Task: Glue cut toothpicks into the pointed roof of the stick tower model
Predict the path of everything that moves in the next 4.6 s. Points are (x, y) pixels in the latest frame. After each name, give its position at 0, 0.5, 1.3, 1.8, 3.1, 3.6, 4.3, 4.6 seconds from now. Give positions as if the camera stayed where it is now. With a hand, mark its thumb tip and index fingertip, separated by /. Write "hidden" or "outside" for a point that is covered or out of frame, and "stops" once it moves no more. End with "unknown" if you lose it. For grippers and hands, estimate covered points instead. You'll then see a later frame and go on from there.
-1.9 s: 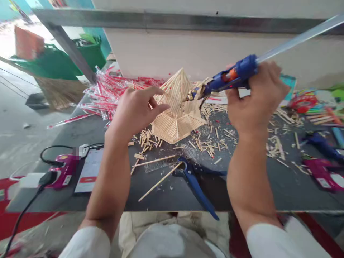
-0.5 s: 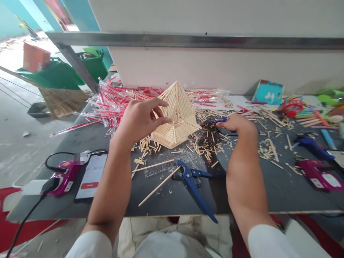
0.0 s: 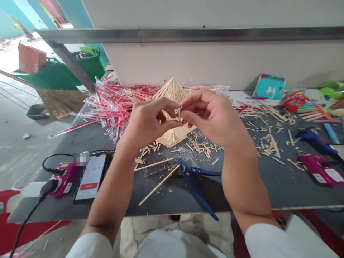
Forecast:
left hand: (183, 122)/(179, 109) (185, 113)/(180, 107) (182, 118)/(179, 117) (170, 109)/(169, 103) (174, 113)/(172, 96) (174, 113)/(171, 95) (176, 114)/(173, 97) (173, 112)/(172, 96)
right hand: (178, 115)/(182, 108) (179, 116)/(186, 106) (180, 124)/(175, 114) (180, 120)/(177, 110) (180, 120)/(177, 109) (182, 118)/(177, 112) (182, 117)/(178, 115) (183, 118)/(179, 110)

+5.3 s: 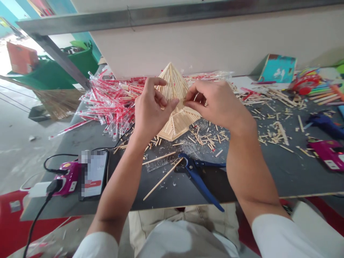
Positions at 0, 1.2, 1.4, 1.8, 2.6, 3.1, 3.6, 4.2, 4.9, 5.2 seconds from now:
left hand: (172, 102)/(168, 85) (166, 98)/(165, 90) (166, 98)/(166, 90) (167, 100)/(166, 89) (169, 99)/(167, 88) (174, 108)/(168, 89) (174, 107)/(169, 89) (174, 111)/(169, 90) (164, 111)/(166, 89) (164, 110)/(167, 90)
right hand: (184, 105)/(185, 102) (179, 111)/(176, 104) (179, 110)/(177, 105) (180, 110)/(177, 109) (178, 110)/(176, 108) (189, 100)/(188, 98) (186, 99)/(191, 97) (181, 96)/(184, 94) (185, 89)/(186, 91) (178, 99)/(178, 99)

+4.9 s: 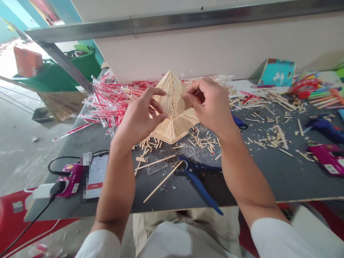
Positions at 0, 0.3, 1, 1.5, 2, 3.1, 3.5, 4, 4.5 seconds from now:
left hand: (165, 116)/(167, 96) (165, 116)/(167, 96) (159, 115)/(159, 105) (154, 116)/(152, 108) (150, 120)/(148, 112) (159, 126)/(160, 118) (158, 125)/(159, 118) (171, 123)/(173, 126) (182, 124)/(178, 130)
right hand: (184, 96)/(186, 98) (178, 105)/(178, 105) (235, 69)/(230, 79) (255, 89)/(241, 98) (220, 138)/(217, 138) (207, 140)/(205, 140) (206, 141)/(208, 143) (193, 130)/(191, 130) (197, 108)/(194, 106)

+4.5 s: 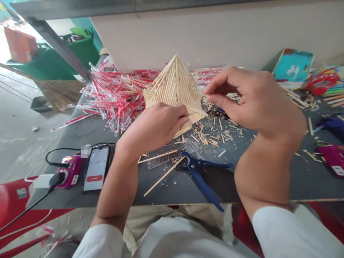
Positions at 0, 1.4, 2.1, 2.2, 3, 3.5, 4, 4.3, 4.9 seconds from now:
stick tower model with pointed roof: (175, 95) (172, 97) (168, 95) stops
left hand: (188, 118)/(182, 124) (174, 130)/(169, 139) (149, 122)/(146, 128) (148, 122)/(145, 128) (140, 118)/(136, 124) (140, 116)/(137, 122) (141, 116)/(137, 122) stops
right hand: (207, 99)/(204, 97) (196, 115)/(194, 91) (158, 127)/(170, 128) (156, 125)/(164, 125) (162, 109)/(169, 109) (160, 109)/(167, 112) (154, 104)/(168, 110) (154, 105)/(170, 111) (157, 109)/(168, 113)

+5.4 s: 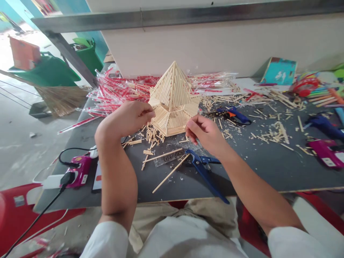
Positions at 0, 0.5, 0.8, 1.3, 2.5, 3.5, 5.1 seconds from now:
right hand: (187, 122)/(189, 130) (232, 136)/(237, 136) (196, 112)/(203, 114) (188, 103)/(195, 102) (188, 106)/(197, 102) (192, 105)/(197, 98) unknown

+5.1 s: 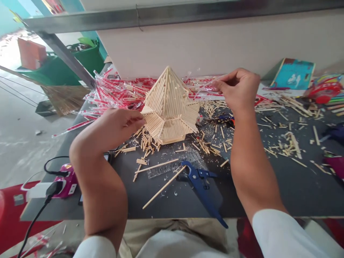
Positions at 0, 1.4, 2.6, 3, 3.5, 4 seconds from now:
left hand: (145, 124)/(142, 127) (164, 125)/(161, 137) (162, 122)/(165, 132) (165, 126)/(165, 135) stops

